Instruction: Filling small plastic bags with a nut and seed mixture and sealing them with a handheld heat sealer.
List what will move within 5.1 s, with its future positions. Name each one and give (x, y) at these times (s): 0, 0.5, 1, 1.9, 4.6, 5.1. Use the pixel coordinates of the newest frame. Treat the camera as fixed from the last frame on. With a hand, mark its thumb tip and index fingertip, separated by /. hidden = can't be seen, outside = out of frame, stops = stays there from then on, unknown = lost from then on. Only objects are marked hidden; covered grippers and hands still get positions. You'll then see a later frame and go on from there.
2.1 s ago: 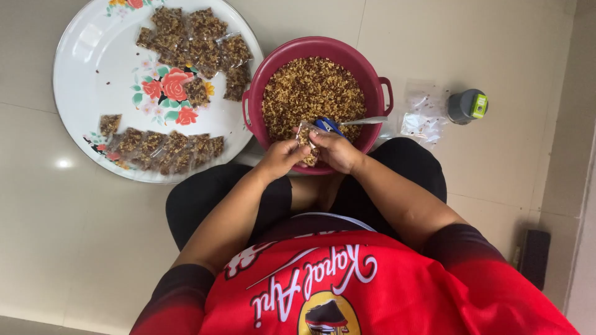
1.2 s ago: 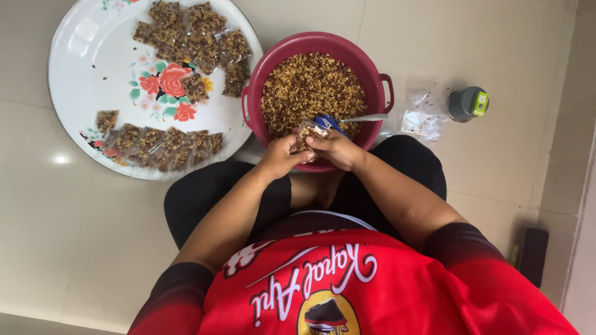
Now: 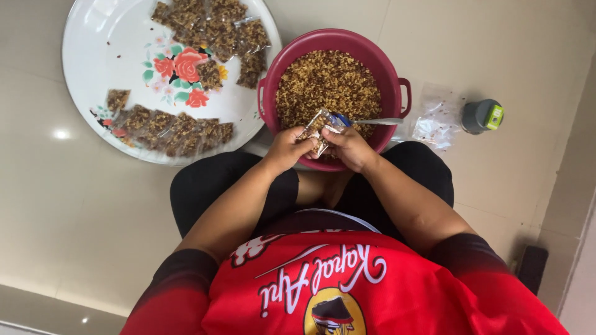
small clear bag of nut mixture: (319, 131) (305, 115) (215, 75) (234, 63) stops
left hand: (316, 141)/(314, 142) (295, 124)/(296, 132) (223, 88)/(218, 93) (208, 80)/(206, 70) (275, 127)/(276, 130) (280, 125)/(285, 129)
right hand: (320, 126)/(317, 132) (346, 113)/(314, 127) (301, 171)/(294, 156) (303, 158)/(304, 152) unknown

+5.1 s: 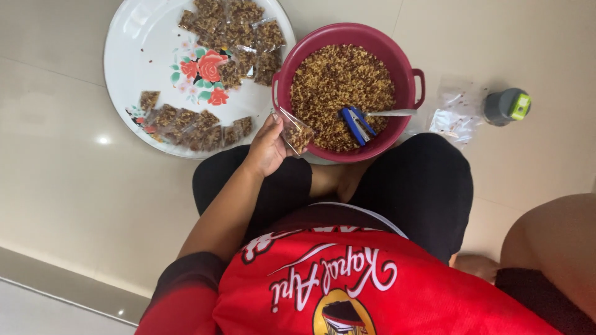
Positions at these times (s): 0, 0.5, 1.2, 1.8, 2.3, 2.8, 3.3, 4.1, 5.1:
small clear bag of nut mixture: (296, 133) (306, 125) (321, 135) (320, 137) (321, 137) (322, 142) stops
left hand: (279, 115)/(284, 119) (303, 115)/(311, 105) (316, 123)/(328, 115) (320, 129)/(320, 124) (322, 127)/(323, 123) (324, 135)/(323, 131) (319, 126)/(323, 116) (314, 129)/(316, 124) (322, 133)/(320, 126)

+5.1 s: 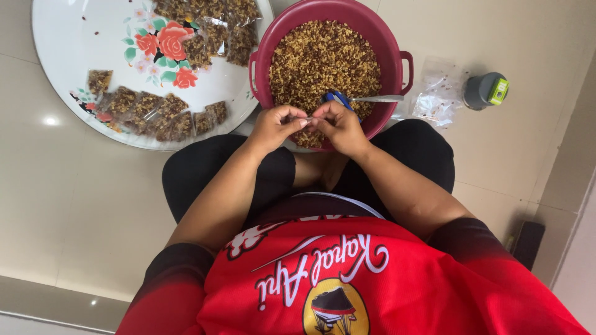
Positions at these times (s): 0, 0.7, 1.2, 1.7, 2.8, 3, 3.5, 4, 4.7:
left hand: (307, 125)/(305, 117) (308, 124)/(307, 120) (305, 122)/(306, 120) (306, 127)/(307, 124) (305, 129)/(306, 127) (304, 128)/(304, 127) (304, 133)/(306, 126) (307, 135)/(308, 135) (305, 134)/(308, 135)
right hand: (311, 123)/(312, 116) (312, 124)/(311, 120) (321, 123)/(316, 120) (312, 127)/(311, 123) (314, 125)/(316, 132) (316, 123)/(318, 131) (318, 126)/(318, 132) (316, 133)/(317, 136) (321, 128)/(320, 128)

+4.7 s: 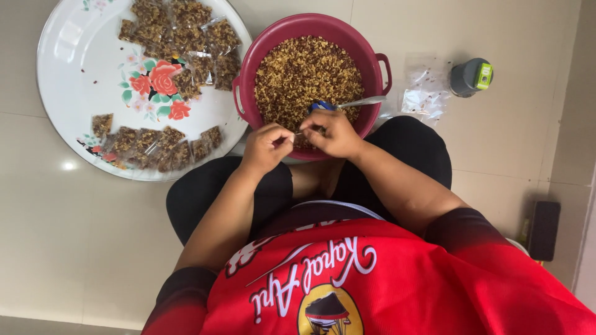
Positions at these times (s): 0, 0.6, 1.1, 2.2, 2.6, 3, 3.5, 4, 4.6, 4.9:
small clear bag of nut mixture: (303, 140) (296, 136) (291, 141) (290, 140) (290, 141) (291, 142) stops
blue stapler-style handheld sealer: (322, 108) (322, 108) (322, 108) (319, 110) (307, 96) (301, 102) stops
left hand: (290, 140)/(293, 140) (285, 128)/(288, 125) (287, 128)/(284, 120) (288, 129)/(284, 127) (289, 129)/(285, 127) (291, 130)/(287, 127) (288, 123)/(285, 117) (301, 130)/(293, 115) stops
right hand: (305, 132)/(304, 132) (311, 125)/(312, 124) (301, 134)/(307, 134) (321, 128)/(339, 114) (308, 105)/(307, 105) (298, 111)/(301, 110) (292, 113)/(296, 109) (294, 120)/(294, 110) stops

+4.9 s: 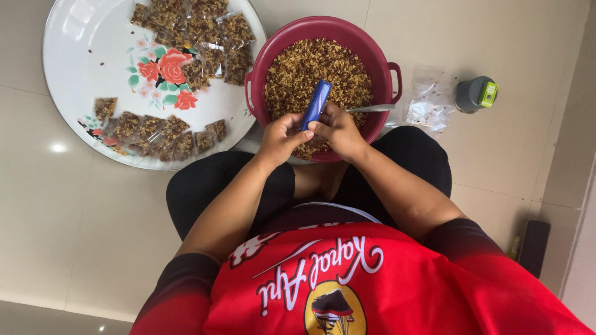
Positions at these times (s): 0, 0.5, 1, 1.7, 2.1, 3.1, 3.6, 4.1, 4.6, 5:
blue stapler-style handheld sealer: (316, 106) (316, 106) (319, 102) (341, 85) (324, 99) (319, 104) stops
right hand: (311, 125)/(312, 112) (311, 125)/(312, 111) (312, 120)/(314, 107) (341, 97)/(339, 92) (315, 115)/(319, 106) (311, 126)/(314, 109) stops

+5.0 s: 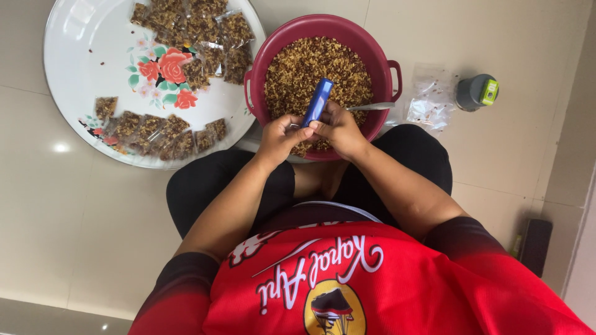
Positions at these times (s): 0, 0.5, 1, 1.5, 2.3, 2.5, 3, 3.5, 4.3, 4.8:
small clear bag of nut mixture: (304, 145) (305, 147) (303, 163) (302, 160) (319, 163) (319, 147) (315, 138) (305, 139) (304, 133) (303, 134)
blue stapler-style handheld sealer: (318, 103) (316, 100) (331, 92) (339, 85) (345, 84) (341, 84) (325, 98) (325, 93) (329, 89) (324, 93)
left hand: (313, 131)/(308, 123) (316, 140)/(316, 138) (310, 129)/(313, 130) (290, 166)/(285, 164) (313, 160)/(318, 158) (316, 139)/(321, 130) (311, 130)/(312, 124) (314, 124)/(311, 118) stops
right hand: (311, 122)/(313, 111) (311, 118)/(313, 108) (331, 105)/(329, 99) (340, 103)/(334, 88) (345, 103)/(341, 88) (340, 103)/(343, 69) (314, 130)/(315, 127) (312, 121)/(314, 122) (325, 104)/(323, 95) (319, 111)/(319, 102)

